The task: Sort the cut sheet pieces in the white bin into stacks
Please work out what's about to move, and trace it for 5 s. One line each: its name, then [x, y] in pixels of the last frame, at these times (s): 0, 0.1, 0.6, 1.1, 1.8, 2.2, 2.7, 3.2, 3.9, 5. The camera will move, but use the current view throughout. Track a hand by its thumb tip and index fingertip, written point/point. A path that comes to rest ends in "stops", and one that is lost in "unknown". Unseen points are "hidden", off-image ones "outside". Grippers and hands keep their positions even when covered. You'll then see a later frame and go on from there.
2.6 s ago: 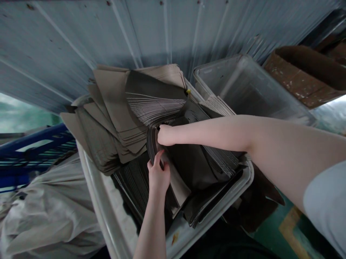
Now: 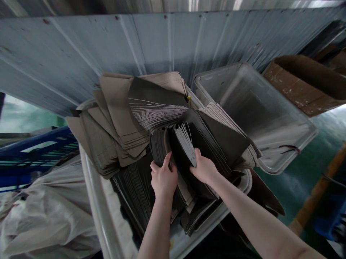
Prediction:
thick stack of dark sheets: [164, 155] [164, 155] [159, 159] [156, 161] [160, 165] [160, 164] [159, 163] [166, 165] [168, 165] [169, 163]
bunch of dark sheets with pale edges: [195, 157] [197, 157] [244, 184] [213, 170] [184, 157] [183, 156] [188, 156] [179, 160] hidden hidden
bunch of dark gray sheets: [224, 140] [224, 140] [224, 140] [224, 140] [224, 140] [224, 140] [224, 140] [224, 140] [217, 141] [224, 136]
left hand: [173, 165]/[168, 153] [173, 165]/[168, 153] [169, 168]/[164, 156] [167, 169]/[162, 157] [169, 166]/[162, 157] [169, 166]/[162, 157] [169, 165]/[162, 157] [176, 164]/[153, 155] [175, 164]/[154, 155] [178, 163]/[154, 154]
right hand: [193, 166]/[196, 150] [194, 164]/[196, 149] [222, 144]/[220, 140] unknown

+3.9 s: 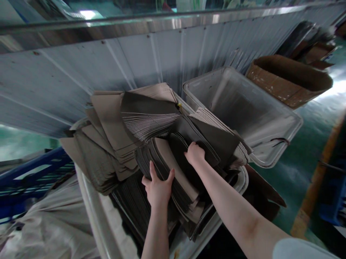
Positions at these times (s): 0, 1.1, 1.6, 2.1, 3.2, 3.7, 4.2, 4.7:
bunch of dark gray sheets: [205, 144] [206, 140] [201, 145] [193, 151] [190, 159] [187, 163] [184, 167] [186, 154]
right hand: [185, 154]/[191, 149] [190, 156]/[187, 153] [201, 145]/[201, 139] [195, 146]/[196, 141] [189, 154]/[187, 147] unknown

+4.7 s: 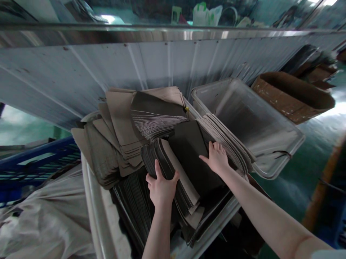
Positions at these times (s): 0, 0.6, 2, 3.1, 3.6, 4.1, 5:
thick stack of dark sheets: [168, 173] [168, 172] [175, 171] [179, 173] stops
left hand: [177, 171]/[155, 163] [177, 170]/[155, 162] [173, 175]/[160, 168] [171, 184]/[169, 176] stops
right hand: [203, 154]/[209, 143] [201, 160]/[204, 148] [180, 169]/[182, 156] [175, 177]/[185, 146] [175, 176]/[184, 147] unknown

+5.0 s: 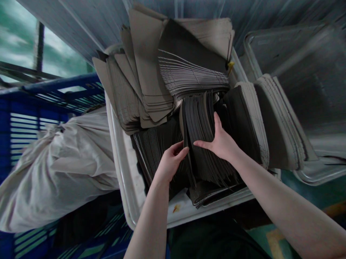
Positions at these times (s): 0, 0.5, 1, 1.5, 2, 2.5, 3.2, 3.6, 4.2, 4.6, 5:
left hand: [188, 148]/[189, 141] [188, 149]/[189, 150] [196, 150]/[190, 149] [194, 150]/[190, 149] [199, 153]/[191, 149] [198, 152]/[193, 149] [194, 151]/[192, 149] [189, 152]/[192, 147] [203, 153]/[194, 148] stops

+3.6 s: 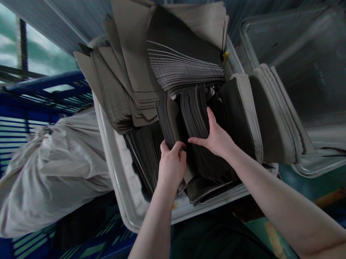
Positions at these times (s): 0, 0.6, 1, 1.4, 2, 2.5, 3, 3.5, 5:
left hand: [183, 151]/[186, 145] [197, 151]/[189, 146] [195, 152]/[190, 146] [195, 152]/[190, 146] [187, 152]/[187, 137] [203, 150]/[193, 146] [199, 150]/[194, 146] [193, 151]/[190, 148] [204, 147]/[195, 145]

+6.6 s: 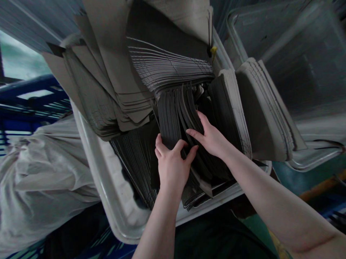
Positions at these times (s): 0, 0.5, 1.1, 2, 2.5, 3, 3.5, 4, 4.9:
left hand: [194, 149]/[187, 146] [194, 149]/[187, 147] [188, 151]/[182, 149] [201, 149]/[188, 145] [198, 149]/[188, 145] [198, 148]/[189, 145] [195, 149]/[189, 145] [191, 149]/[191, 135] [202, 145]/[192, 138]
right hand: [191, 130]/[195, 110] [190, 131]/[194, 110] [190, 131]/[194, 111] [193, 128]/[194, 112] [197, 127]/[198, 112] [197, 127]/[197, 112] [197, 126]/[197, 112] [195, 127]/[195, 120] [197, 126]/[194, 121]

